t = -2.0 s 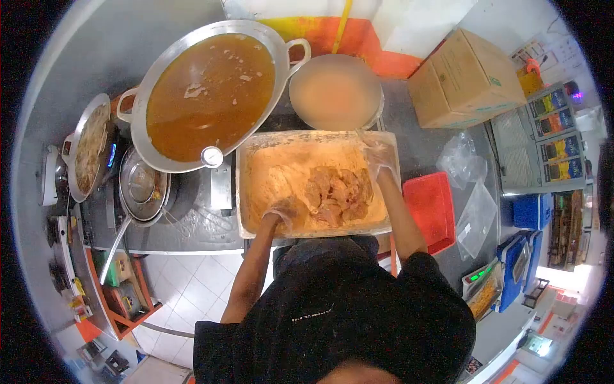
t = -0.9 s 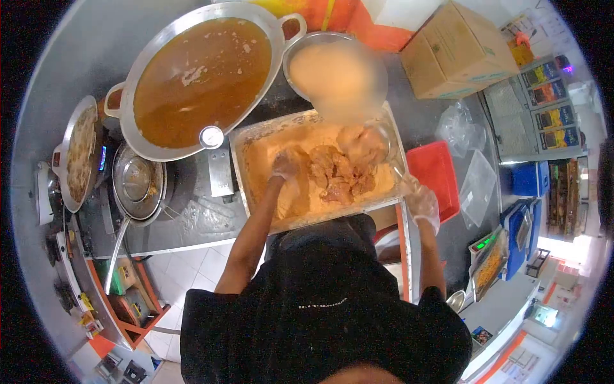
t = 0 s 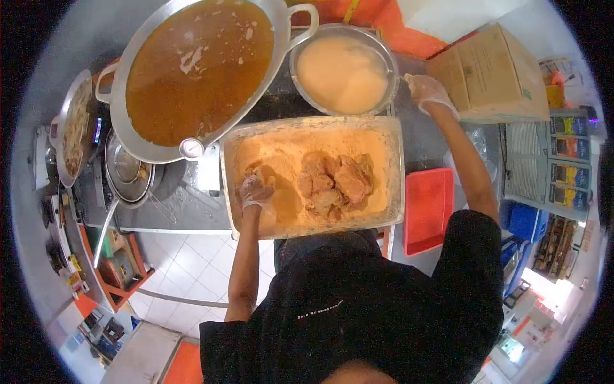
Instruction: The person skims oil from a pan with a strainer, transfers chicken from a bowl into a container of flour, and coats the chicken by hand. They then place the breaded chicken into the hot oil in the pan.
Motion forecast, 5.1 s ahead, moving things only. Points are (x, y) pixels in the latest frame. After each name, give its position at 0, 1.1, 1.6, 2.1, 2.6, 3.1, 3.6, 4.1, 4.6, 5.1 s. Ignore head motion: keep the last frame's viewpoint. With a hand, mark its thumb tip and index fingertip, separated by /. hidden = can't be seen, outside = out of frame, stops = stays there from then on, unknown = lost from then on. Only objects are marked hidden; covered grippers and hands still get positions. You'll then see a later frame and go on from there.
small wire strainer: (369, 77) (333, 76) (348, 75) (371, 59) (377, 49) (365, 70) (359, 102) (369, 152) (372, 64) (344, 83)
scoop of pink battered chicken: hidden (321, 73) (341, 66) (365, 46) (377, 38) (369, 58) (362, 92) (349, 155) (350, 142) (350, 142)
left hand: (271, 180)/(255, 170) (288, 202)/(294, 182) (289, 192)/(295, 182) (285, 203)/(297, 184) (282, 209)/(297, 184) (284, 206)/(300, 186) (294, 197)/(299, 182) (297, 161)/(297, 144) (296, 179)/(303, 148) (287, 206)/(287, 188)
right hand: (410, 79)/(411, 79) (383, 116)/(378, 108) (377, 137)/(377, 125) (392, 136)/(389, 127) (395, 131)/(392, 124) (379, 141)/(376, 134) (383, 166)/(383, 158) (416, 201)/(419, 195) (403, 74)/(404, 73) (373, 102)/(373, 103)

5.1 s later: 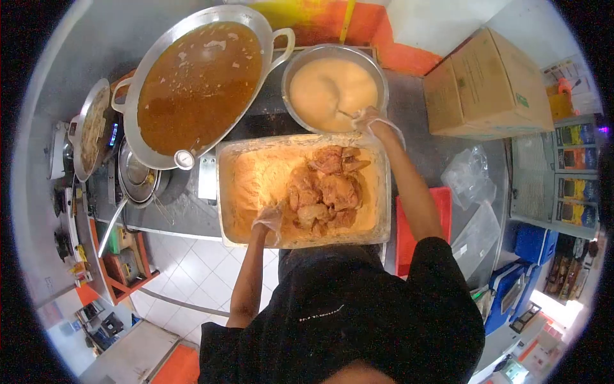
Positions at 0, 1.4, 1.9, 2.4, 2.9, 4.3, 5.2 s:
small wire strainer: (331, 102) (349, 115) stops
pile of raw chicken pieces: (325, 195) (324, 196) (307, 197) (302, 194) (292, 202) (297, 189) (293, 196)
left hand: (279, 220)/(280, 202) (291, 191)/(291, 179) (277, 195)/(280, 175) (261, 159)/(266, 151) (257, 214)/(256, 203) (262, 159)/(270, 155) (239, 198)/(250, 182)
right hand: (359, 120)/(361, 121) (353, 199)/(363, 187) (303, 201)/(313, 179) (348, 161)/(344, 155) (286, 173)/(295, 166) (296, 165)/(302, 156) (313, 217)/(315, 190)

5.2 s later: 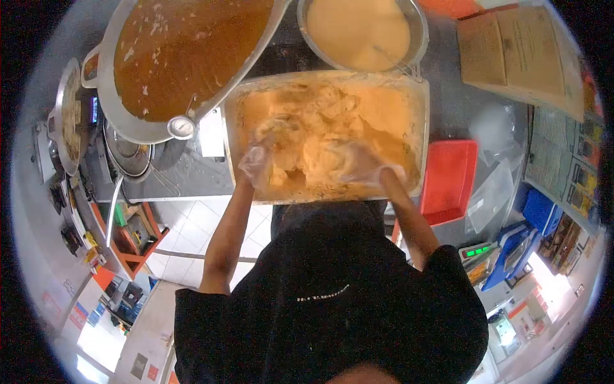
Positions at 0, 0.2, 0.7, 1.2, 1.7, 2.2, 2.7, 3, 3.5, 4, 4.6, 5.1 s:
pile of raw chicken pieces: (315, 142) (319, 135) (312, 142) (308, 142) (311, 134) (311, 144) (321, 141) (324, 142) (315, 131) (303, 140) (331, 130) (320, 130)
left hand: (253, 152)/(263, 131) (262, 108)/(265, 97) (262, 147)/(270, 131) (253, 138)/(268, 133) (296, 121)/(286, 105) (281, 137)/(272, 119) (305, 131)/(306, 119) (283, 155)/(283, 136) (269, 135)/(264, 123) (261, 141)/(263, 127) (266, 133)/(267, 121) (281, 127)/(282, 114)
right hand: (343, 170)/(344, 138) (344, 108)/(348, 91) (374, 147)/(369, 143) (333, 155)/(334, 131) (320, 124)/(326, 114) (301, 136)/(318, 123) (333, 127)/(335, 114) (372, 147)/(355, 139) (351, 141)/(353, 121) (334, 145)/(343, 121) (363, 140)/(370, 123) (342, 133)/(346, 110)

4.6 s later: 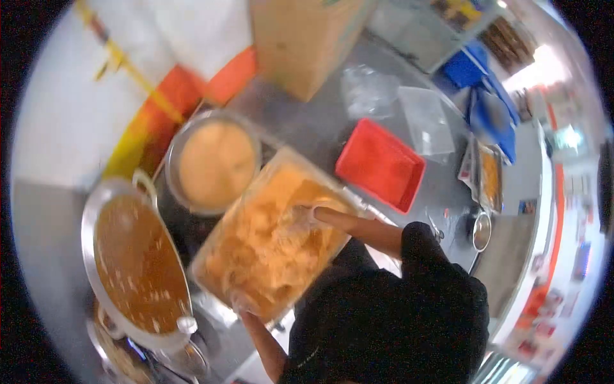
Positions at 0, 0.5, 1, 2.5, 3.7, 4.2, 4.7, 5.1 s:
pile of raw chicken pieces: (272, 242) (266, 249) (266, 250) (269, 256) (268, 250) (263, 264) (270, 253) (271, 242)
left hand: (244, 282)/(238, 274) (248, 270)/(241, 262) (257, 264)/(248, 256) (258, 282)/(254, 276) (232, 278)/(225, 271) (266, 286)/(250, 277) (263, 281)/(248, 272) (272, 277)/(262, 267)
right hand: (289, 229)/(284, 212) (273, 240)/(263, 223) (279, 243)/(272, 226) (276, 234)/(272, 216) (271, 216)/(274, 198) (259, 266)/(252, 247) (267, 236)/(271, 228) (289, 206)/(289, 203)

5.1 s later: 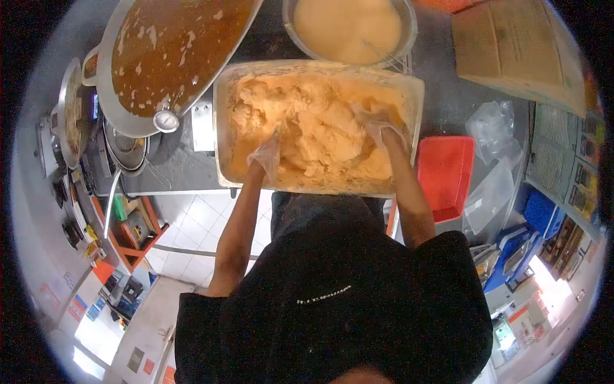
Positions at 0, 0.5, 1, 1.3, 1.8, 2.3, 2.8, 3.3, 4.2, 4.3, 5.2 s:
pile of raw chicken pieces: (315, 123) (324, 130) (300, 120) (311, 125) (280, 129) (300, 129) (309, 117) (312, 122) (290, 127) (285, 122) (301, 124)
left hand: (281, 148)/(282, 131) (294, 151)/(291, 140) (286, 151)/(281, 141) (250, 125)/(245, 121) (261, 140)/(258, 127) (268, 131)/(257, 115) (299, 127)/(311, 120) (284, 140)/(281, 132) (256, 127)/(250, 118) (253, 127)/(247, 117) (291, 132)/(287, 124)
right hand: (363, 117)/(363, 114) (359, 143)/(362, 142) (325, 153)/(325, 135) (366, 104)/(373, 99) (290, 146)/(294, 109) (323, 109)/(328, 115) (337, 127)/(335, 129) (346, 120)/(345, 110) (308, 105)/(316, 96) (312, 95)/(318, 83) (323, 111)/(329, 106)

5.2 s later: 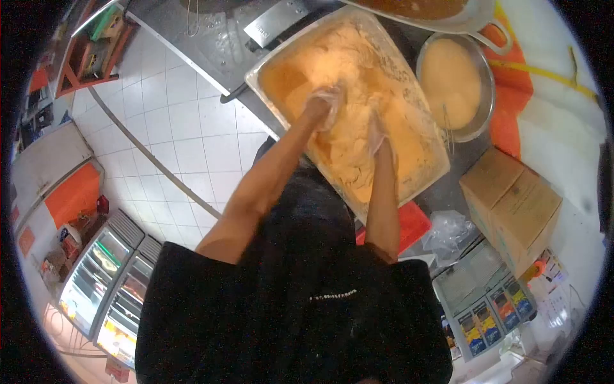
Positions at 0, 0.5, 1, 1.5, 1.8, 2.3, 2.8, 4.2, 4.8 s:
left hand: (336, 102)/(336, 93) (365, 130)/(362, 116) (413, 156)/(420, 139) (290, 101)/(326, 108) (130, 107)/(150, 106) (90, 130)/(95, 127) (81, 89)/(90, 86) (86, 60)/(88, 63) (88, 56)/(91, 58)
right hand: (375, 115)/(375, 114) (394, 147)/(393, 146) (419, 160)/(400, 142) (413, 162)/(402, 139) (185, 13)/(197, 25) outside unknown

